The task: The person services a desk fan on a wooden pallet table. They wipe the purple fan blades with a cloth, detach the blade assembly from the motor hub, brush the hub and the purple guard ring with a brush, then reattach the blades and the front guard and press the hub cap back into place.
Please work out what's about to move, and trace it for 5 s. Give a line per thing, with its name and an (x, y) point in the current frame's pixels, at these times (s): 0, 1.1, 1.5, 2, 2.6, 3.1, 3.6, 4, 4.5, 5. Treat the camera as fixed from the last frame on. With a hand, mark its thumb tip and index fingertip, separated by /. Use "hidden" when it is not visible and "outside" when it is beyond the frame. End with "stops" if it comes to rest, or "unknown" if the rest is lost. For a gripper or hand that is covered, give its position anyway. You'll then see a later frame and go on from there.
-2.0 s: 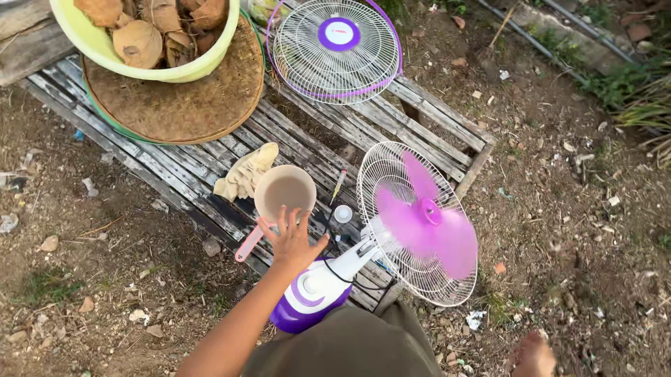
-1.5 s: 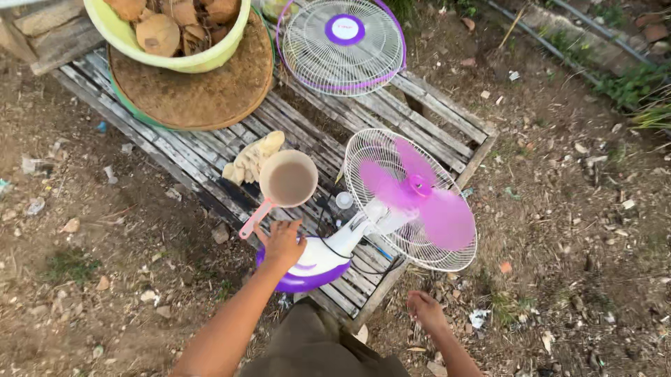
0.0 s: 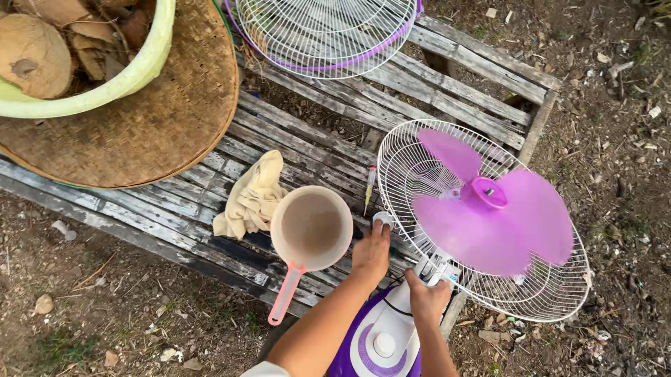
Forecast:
purple and white desk fan: (451, 249) (424, 237) stops
white hub cap: (383, 220) (422, 317) (514, 349) (544, 359) outside (574, 370) outside outside outside outside
blue-handled brush: hidden hidden (496, 344) outside outside outside outside outside outside outside
left hand: (379, 254)/(382, 231) (400, 304)/(405, 297) (467, 317)/(472, 328) (514, 339)/(496, 338) (542, 345)/(529, 362) (535, 335)/(525, 351) (546, 343)/(532, 360) (556, 351)/(552, 365) (557, 352)/(553, 362) (553, 357)/(536, 362)
right hand: (408, 270)/(424, 271) (423, 290)/(433, 272) (497, 350)/(496, 345) outside outside outside outside outside outside outside

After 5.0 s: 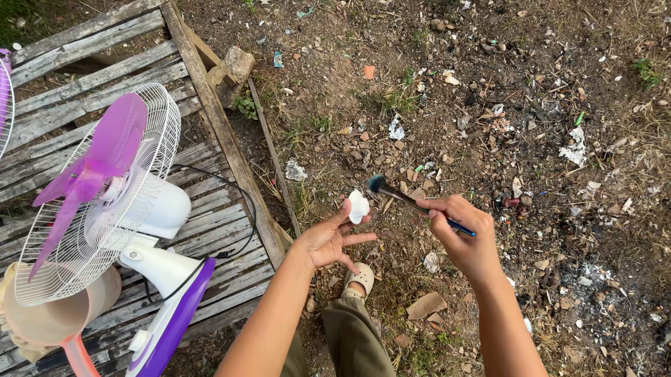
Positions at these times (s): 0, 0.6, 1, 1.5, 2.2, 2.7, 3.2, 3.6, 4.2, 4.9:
white hub cap: (358, 206) (349, 208) (331, 192) (311, 173) (27, 249) (90, 212) (136, 186) (138, 151) (137, 78) (111, 152)
blue-handled brush: (421, 206) (403, 206) (400, 214) (336, 218) (267, 236) (227, 246) stops
left hand: (340, 203)/(363, 210) (331, 198)/(360, 217) (312, 191)/(341, 198) (295, 184)/(310, 173) (0, 261)/(43, 238) (60, 222)/(111, 208) (109, 188)/(162, 191) (123, 149)/(172, 161) (113, 128)/(129, 137) (124, 200)/(91, 224)
right hand: (435, 217)/(421, 207) (418, 210)/(405, 201) (416, 219)/(402, 210) (341, 216)/(333, 209) (259, 249)/(256, 226) (271, 217)/(264, 193) (184, 189)/(169, 154) (135, 168)/(107, 138) (149, 79)/(126, 74) (120, 149)/(99, 153)

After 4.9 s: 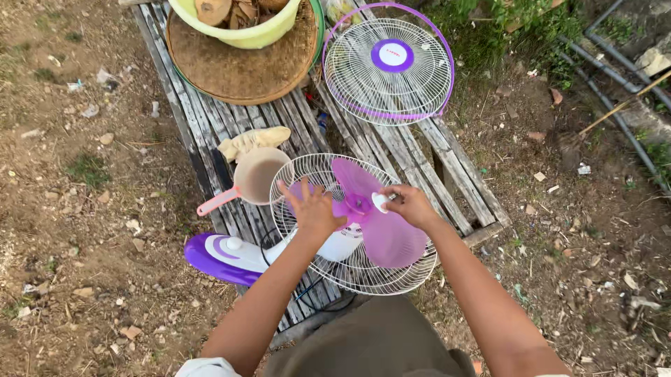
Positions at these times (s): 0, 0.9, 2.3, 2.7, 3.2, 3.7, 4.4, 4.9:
white hub cap: (381, 201) (364, 204) (364, 203) (366, 202) (372, 205) stops
left hand: (346, 223)/(326, 199) (290, 199)/(289, 206) (294, 198)/(292, 205) stops
right hand: (384, 208)/(379, 193) (370, 209)/(359, 198) (357, 186)/(380, 197) (374, 206)/(360, 196) (363, 188)/(379, 197) (366, 186)/(388, 202) (368, 187)/(383, 212) (368, 203)/(385, 208)

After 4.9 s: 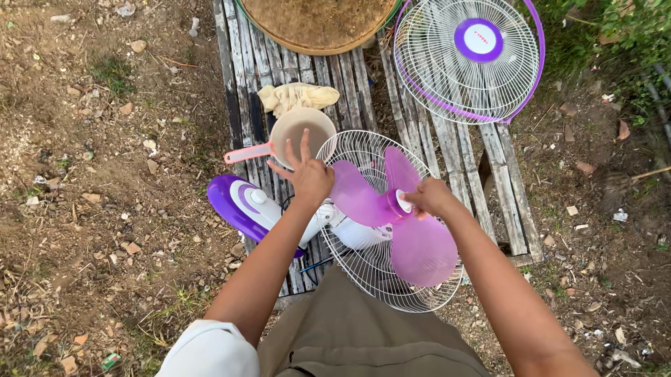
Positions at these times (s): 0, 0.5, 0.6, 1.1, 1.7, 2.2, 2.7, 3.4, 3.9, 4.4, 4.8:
left hand: (329, 172)/(322, 180) (330, 170)/(324, 173) (330, 171)/(324, 175) (334, 164)/(325, 159) (394, 226)/(380, 195) (394, 224)/(382, 197) stops
right hand: (401, 197)/(417, 208) (406, 200)/(409, 189) (403, 190)/(416, 197) (402, 202)/(400, 186) (403, 213)/(398, 201) (397, 205)/(407, 204) (402, 194)/(413, 204) (395, 205)/(400, 199) (398, 219)/(395, 189) (397, 203)/(396, 190) (395, 205)/(396, 193)

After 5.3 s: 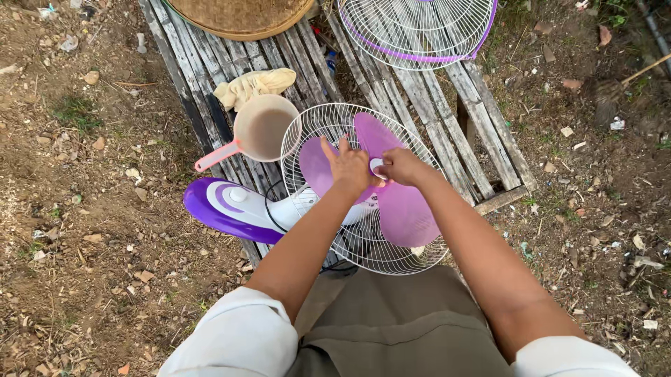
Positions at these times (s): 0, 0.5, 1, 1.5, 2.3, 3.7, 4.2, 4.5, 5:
right hand: (373, 170)/(384, 169) (376, 168)/(382, 161) (377, 170)/(381, 160) (379, 164)/(385, 158) (371, 172)/(376, 153) (371, 166)/(388, 177) (381, 177)/(374, 165) (376, 176)/(379, 168) (370, 174)/(392, 186)

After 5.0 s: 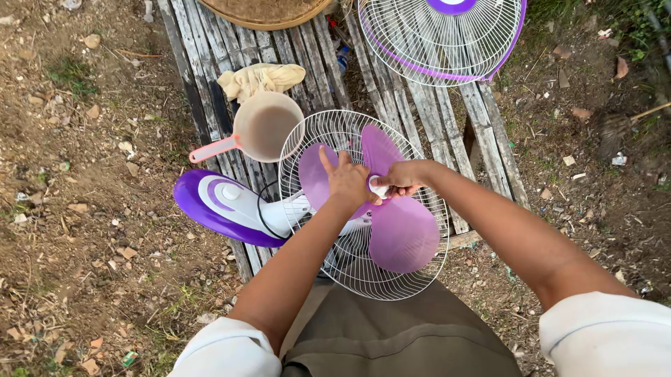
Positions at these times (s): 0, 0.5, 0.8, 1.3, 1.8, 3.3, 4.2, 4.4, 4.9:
white hub cap: (379, 186) (384, 187) (383, 189) (374, 190) (370, 198) (377, 205) (370, 204) stops
left hand: (378, 207)/(364, 183) (385, 204)/(367, 182) (382, 206)/(365, 180) (375, 213)/(365, 189) (371, 219)/(363, 193) (379, 232)/(362, 201) (371, 234)/(349, 200) (372, 221)/(349, 190) (347, 73)/(345, 74)
right hand: (369, 184)/(390, 199) (384, 193)/(391, 189) (381, 183)/(386, 185) (372, 183)/(386, 195) (367, 194)/(377, 192) (376, 192)/(388, 210) (366, 194)/(377, 192) (418, 134)/(418, 134) (514, 80)/(509, 80)

